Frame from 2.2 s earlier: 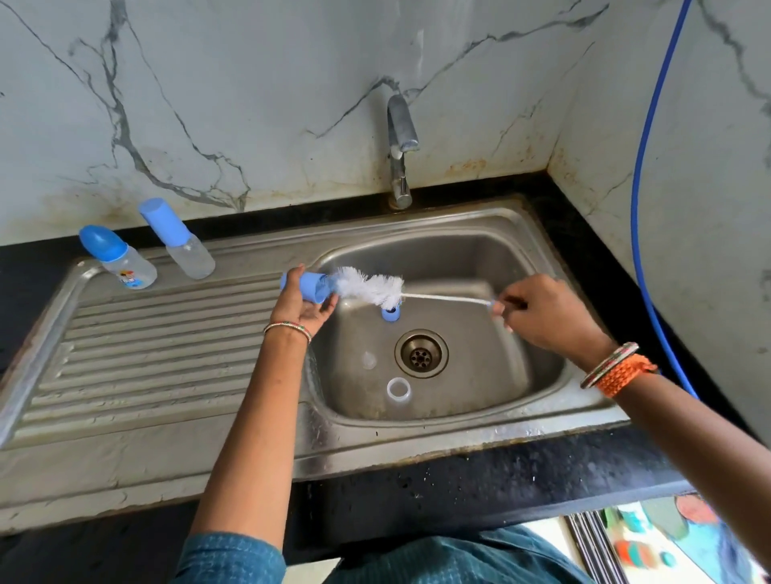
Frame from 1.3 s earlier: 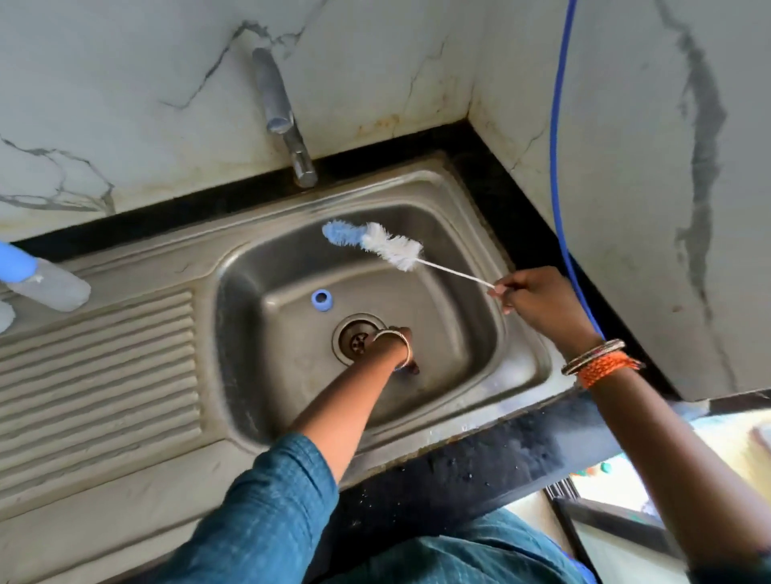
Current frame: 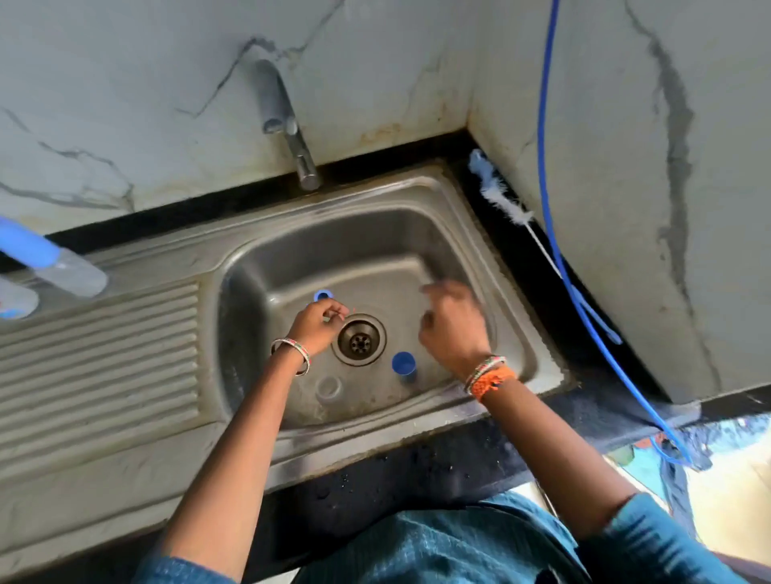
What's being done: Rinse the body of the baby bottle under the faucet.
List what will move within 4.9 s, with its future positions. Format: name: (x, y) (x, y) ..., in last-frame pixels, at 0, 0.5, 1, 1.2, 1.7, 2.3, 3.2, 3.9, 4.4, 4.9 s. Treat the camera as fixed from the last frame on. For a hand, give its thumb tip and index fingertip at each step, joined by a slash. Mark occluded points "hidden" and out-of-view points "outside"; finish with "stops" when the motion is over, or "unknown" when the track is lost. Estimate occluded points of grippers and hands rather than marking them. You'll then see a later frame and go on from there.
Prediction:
clear baby bottle body: (329, 389) (316, 343) (281, 227) (275, 229) (268, 234) (269, 239) (295, 240) (289, 236) (294, 235) (298, 236)
left hand: (338, 317)/(347, 315) (307, 326)/(302, 318) (280, 232)/(274, 225) (274, 228)/(268, 228) (264, 232)/(263, 236) (263, 239)/(263, 240) (277, 229)/(297, 242) (291, 230)/(283, 234) (273, 227)/(296, 244) (284, 235)/(301, 238)
right hand: (432, 317)/(425, 287) (324, 327)/(326, 321) (319, 166)/(317, 182) (309, 173)/(298, 178) (309, 175)/(299, 172) (305, 173)/(299, 170) (305, 217)/(297, 226) (298, 207)/(299, 228) (303, 195)/(300, 218) (305, 207)/(298, 210)

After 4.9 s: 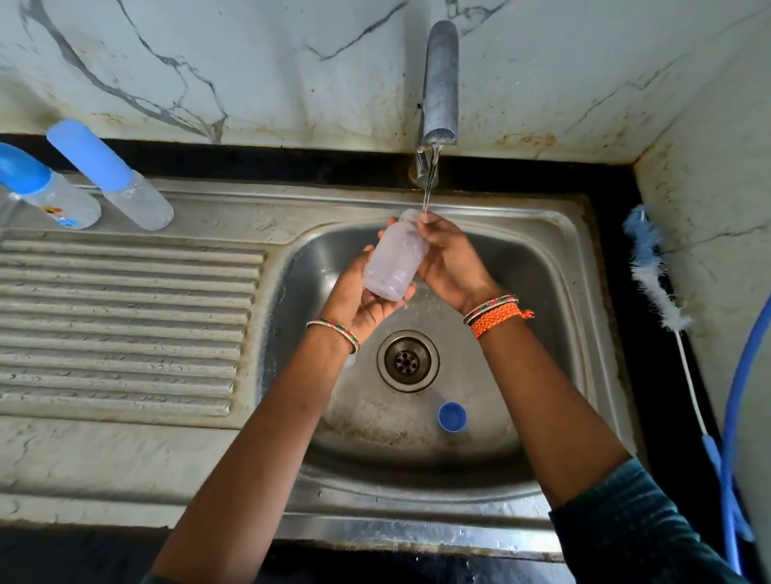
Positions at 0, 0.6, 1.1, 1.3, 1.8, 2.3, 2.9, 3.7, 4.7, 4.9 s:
clear baby bottle body: (396, 256) (401, 255) (409, 259) (408, 242) (433, 227) (399, 240) (430, 235) (387, 248) (397, 249) (403, 232)
left hand: (380, 247)/(398, 257) (394, 268)/(419, 272) (392, 266)/(419, 272) (376, 249)/(398, 261) (407, 227)/(431, 238) (380, 258)/(406, 267) (441, 239)/(407, 201) (367, 250)/(398, 271) (367, 239)/(395, 259) (398, 223)/(390, 223)
right hand: (415, 221)/(406, 224) (401, 212)/(388, 216) (391, 220)/(392, 222) (403, 204)/(414, 212) (430, 197)/(443, 205) (383, 186)/(386, 208) (447, 213)/(422, 223) (390, 200)/(395, 190) (409, 204)/(411, 234) (428, 187)/(420, 215)

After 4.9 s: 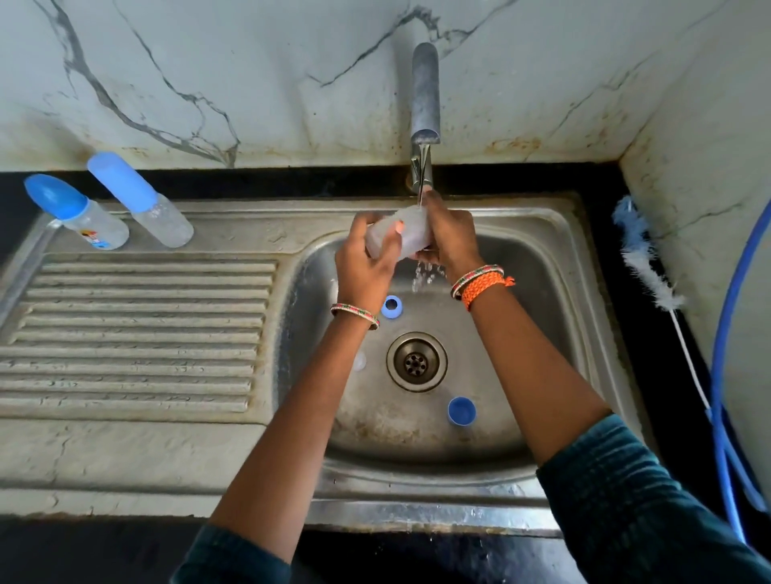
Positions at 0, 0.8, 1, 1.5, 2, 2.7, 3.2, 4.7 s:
clear baby bottle body: (401, 231) (391, 246) (386, 236) (386, 232) (402, 224) (395, 221) (402, 214) (410, 241)
left hand: (395, 221)/(388, 223) (368, 247)/(400, 262) (366, 245)/(396, 256) (363, 213)/(385, 243) (376, 213)/(397, 238) (368, 216)/(393, 238) (359, 247)/(385, 256) (380, 230)/(393, 237)
right hand: (422, 189)/(417, 217) (402, 200)/(407, 228) (408, 212)/(402, 210) (419, 256)/(400, 235) (447, 235)/(422, 221) (394, 242)/(401, 209) (390, 200)/(414, 182) (420, 230)/(407, 242)

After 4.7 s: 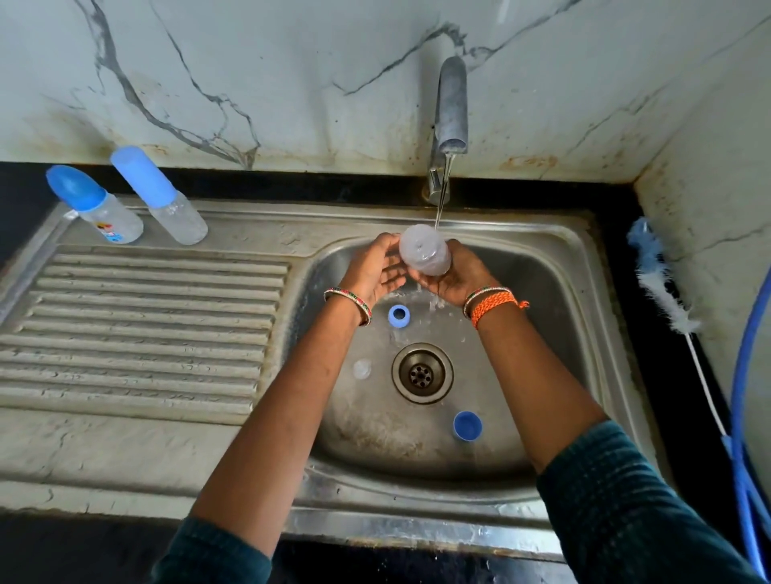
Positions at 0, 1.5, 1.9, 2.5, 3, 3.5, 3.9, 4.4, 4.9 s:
clear baby bottle body: (424, 250) (414, 251) (426, 237) (425, 245) (411, 266) (425, 263) (402, 268) (288, 329) outside
left hand: (396, 237)/(409, 246) (395, 254)/(422, 264) (391, 271)/(417, 277) (371, 276)/(390, 276) (372, 279)/(395, 286) (421, 245)/(412, 249) (388, 255)/(385, 267) (176, 327)/(196, 328) outside
right hand: (435, 240)/(421, 251) (403, 226)/(417, 227) (406, 223)/(429, 211) (406, 234)/(421, 232) (395, 233)/(410, 235) (434, 278)/(425, 284) (378, 301)/(390, 250) (240, 337)/(301, 310) outside

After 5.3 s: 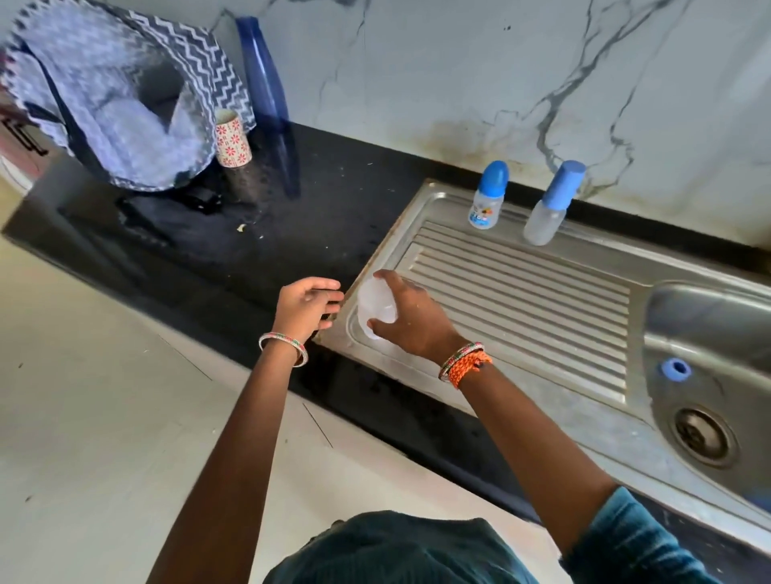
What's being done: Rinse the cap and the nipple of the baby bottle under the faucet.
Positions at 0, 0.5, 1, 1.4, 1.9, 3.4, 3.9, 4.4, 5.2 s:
blue bottle screw ring: (676, 370) (676, 370) (676, 370) (694, 350) outside outside outside outside outside
left hand: (329, 292)/(341, 286) (354, 255)/(367, 243) (688, 350)/(695, 355) (675, 357)/(691, 358) outside outside outside outside outside
right hand: (369, 321)/(377, 273) (404, 319)/(421, 259) (713, 382)/(707, 375) (701, 350)/(696, 353) outside outside outside outside outside

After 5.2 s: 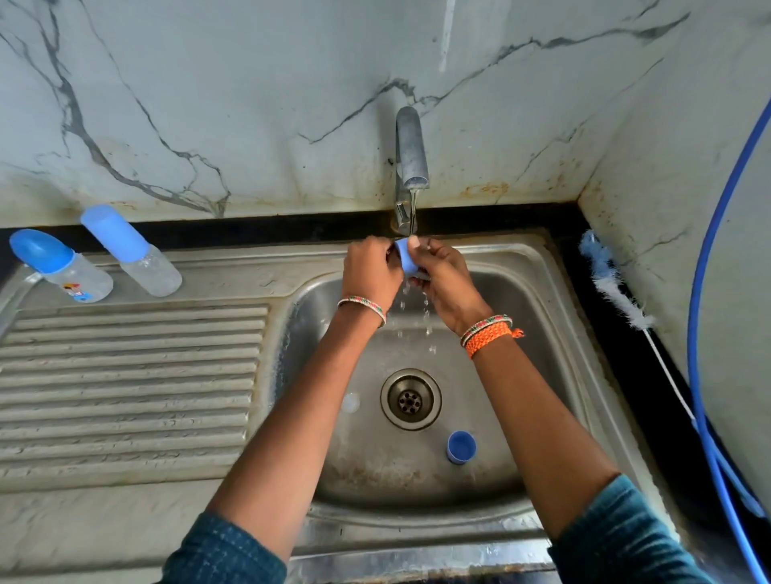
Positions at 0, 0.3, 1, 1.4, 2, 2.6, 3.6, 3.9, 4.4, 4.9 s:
blue bottle screw ring: (407, 255) (410, 257) (397, 262) (400, 260) (409, 272) (398, 262) (400, 271) (408, 261) (412, 263) (417, 263)
left hand: (393, 252)/(390, 264) (399, 251)/(404, 254) (390, 261)/(406, 256) (390, 261)/(410, 253) (401, 265)/(414, 268) (390, 251)/(401, 261) (392, 268)/(404, 275) (394, 268)/(412, 261) (398, 255)/(396, 268) (417, 270)/(410, 294)
right hand: (408, 238)/(399, 251) (420, 220)/(406, 257) (438, 292)/(403, 263) (439, 291)/(402, 265) (410, 275)/(413, 279) (437, 297)/(401, 265) (443, 292)/(402, 252) (410, 280)/(409, 250) (411, 243)/(407, 255) (426, 231)/(416, 275)

